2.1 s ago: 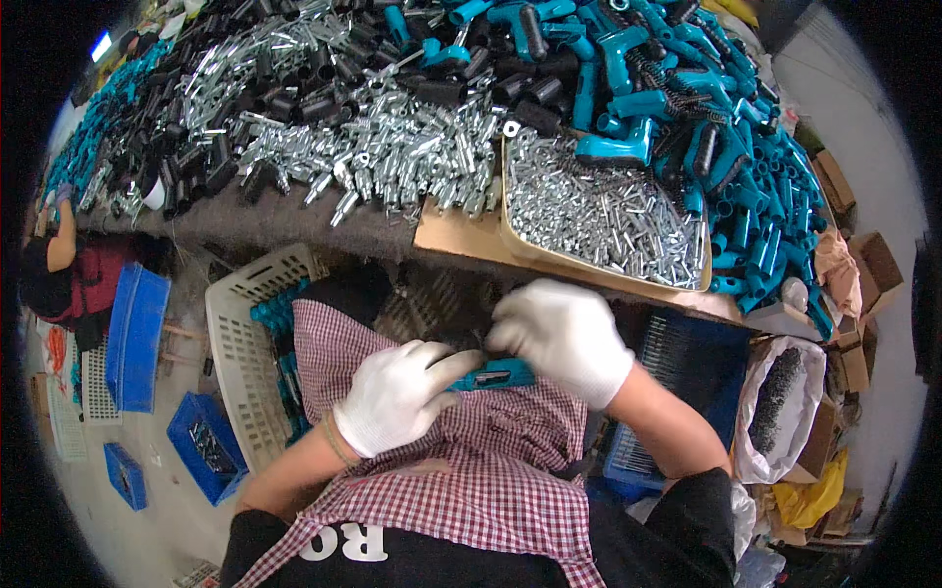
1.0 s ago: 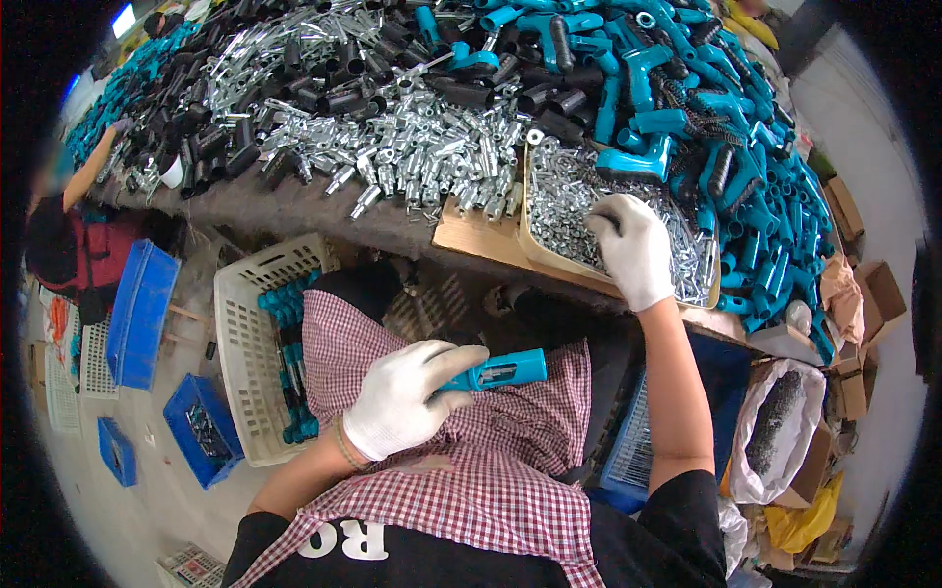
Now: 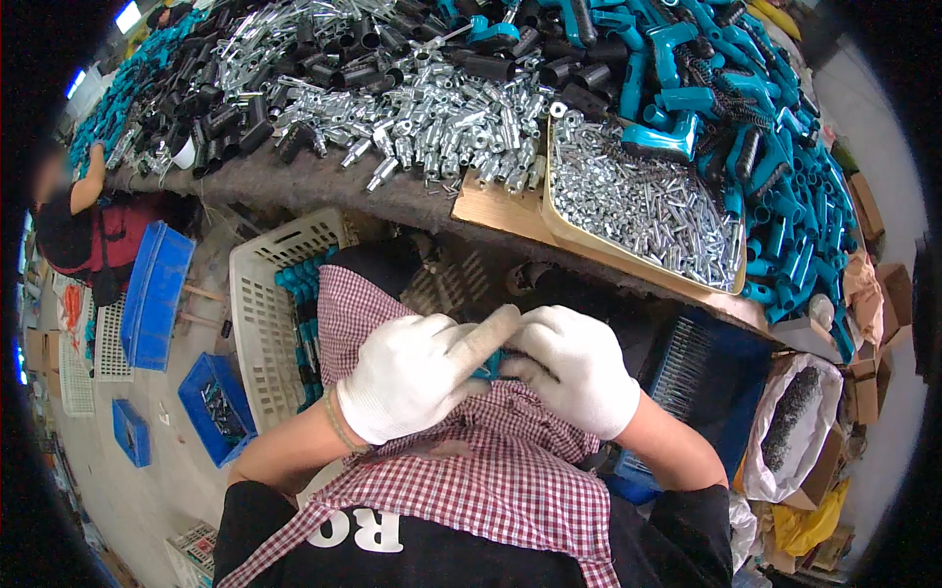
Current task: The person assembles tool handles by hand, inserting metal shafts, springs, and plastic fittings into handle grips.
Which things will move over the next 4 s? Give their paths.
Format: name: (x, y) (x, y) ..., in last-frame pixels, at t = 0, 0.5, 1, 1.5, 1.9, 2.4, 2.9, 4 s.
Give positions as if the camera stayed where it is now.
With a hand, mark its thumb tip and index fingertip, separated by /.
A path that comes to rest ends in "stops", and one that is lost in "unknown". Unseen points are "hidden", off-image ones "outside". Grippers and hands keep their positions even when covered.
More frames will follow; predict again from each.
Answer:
teal tool barrel with metal shaft: (489, 365) (493, 340) (495, 320) (492, 297) (480, 279) (316, 261) (293, 259) (506, 319)
black plastic grip sleeve: (294, 143) (294, 143) (294, 143) (294, 143) (294, 143) (294, 143) (306, 188) (524, 310)
small metal pin: hidden hidden (625, 200) (590, 225) (489, 299) hidden hidden hidden
left hand: (481, 394)/(507, 308) (485, 364)/(489, 317) (483, 358)/(480, 308) (472, 334)/(474, 297) (465, 321)/(458, 272) (290, 271)/(328, 247) (274, 265)/(305, 252) (538, 344)/(512, 287)
right hand: (510, 375)/(508, 337) (533, 335)/(528, 312) (612, 202)/(621, 194) (592, 231)/(597, 224) (486, 298)/(512, 288) (331, 219)/(328, 193) (319, 209)/(293, 172) (672, 209)/(672, 188)

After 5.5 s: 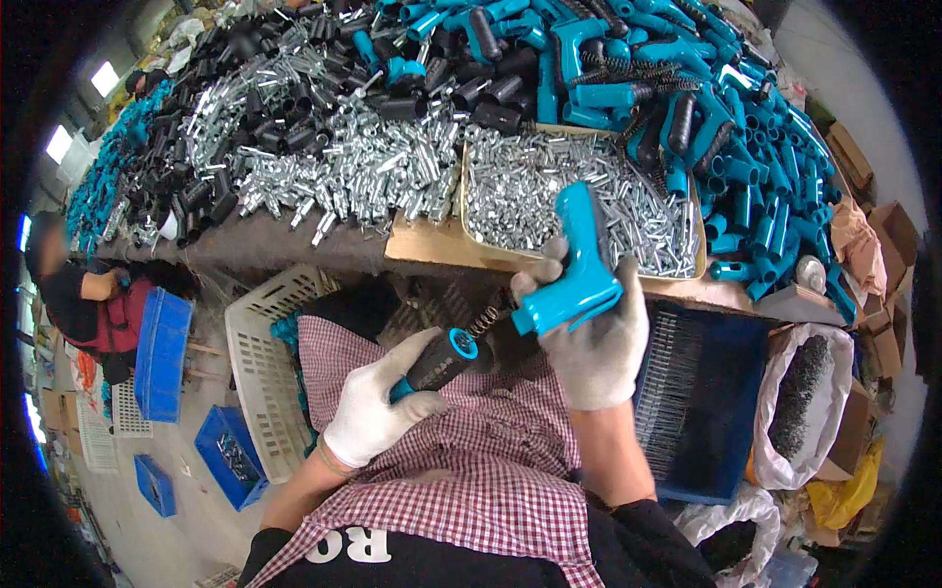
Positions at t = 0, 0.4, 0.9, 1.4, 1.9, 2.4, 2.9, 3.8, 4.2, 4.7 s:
teal tool barrel with metal shaft: (424, 373) (408, 394) (393, 406) (390, 426) (385, 403) (364, 384) (369, 374) (421, 385) (433, 321) (429, 362)
black plastic grip sleeve: (440, 362) (427, 383) (416, 401) (413, 423) (408, 400) (380, 372) (381, 364) (435, 394) (453, 368) hidden
teal pistol-grip handle: (583, 272) (532, 291) (506, 390) (490, 421) (475, 397) (412, 346) (397, 332) (480, 416) (480, 404) (553, 366)
dark coil spring: (484, 319) (463, 360) hidden hidden hidden hidden hidden hidden hidden hidden
silver cylindrical metal fitting: (324, 226) (324, 226) (324, 226) (324, 226) (324, 226) (324, 226) (324, 226) (324, 226) (320, 237) (329, 337)
left hand: (456, 405)/(429, 332) (426, 423)/(417, 354) (401, 433)/(412, 371) (392, 453)/(428, 408) (388, 421)/(403, 390) (381, 395)/(373, 374) (384, 384)/(379, 359) (408, 394)/(411, 361) (338, 238)/(335, 219) (362, 336)/(356, 332)
right hand: (633, 259)/(571, 230) (582, 256)/(513, 247) (479, 418)/(478, 372) (486, 433)/(449, 410) (458, 419)/(433, 360) (465, 410)/(453, 323) (458, 387)/(444, 349) (419, 374)/(412, 363) (421, 353)/(421, 310) (440, 376)/(415, 329)

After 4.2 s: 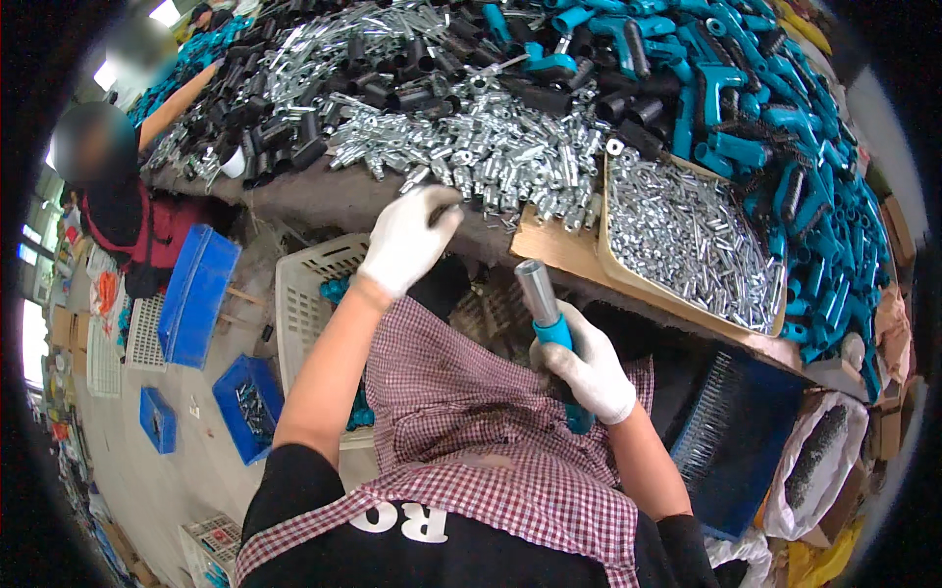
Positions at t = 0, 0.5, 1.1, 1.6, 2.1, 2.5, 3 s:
teal tool barrel with metal shaft: (551, 326) (538, 366) (553, 406) (550, 399) (558, 403) (560, 412) (549, 366)
teal pistol-grip handle: (580, 415) (652, 391) (636, 401) (661, 417) (663, 412) (639, 407) (653, 412)
silver cylindrical metal fitting: (439, 212) (453, 327) (496, 392) (484, 368) (492, 377) (499, 403) (509, 342)
left hand: (457, 216)/(454, 195) (489, 332)/(473, 324) (495, 412)/(501, 380) (501, 371)/(493, 359) (506, 400)/(499, 365) (516, 412)/(515, 403) (446, 200)/(442, 184)
right hand: (537, 358)/(534, 311) (543, 381)/(533, 332) (538, 423)/(527, 397) (533, 404)/(545, 372) (533, 415)/(543, 380) (541, 438)/(528, 407) (526, 371)/(543, 347)

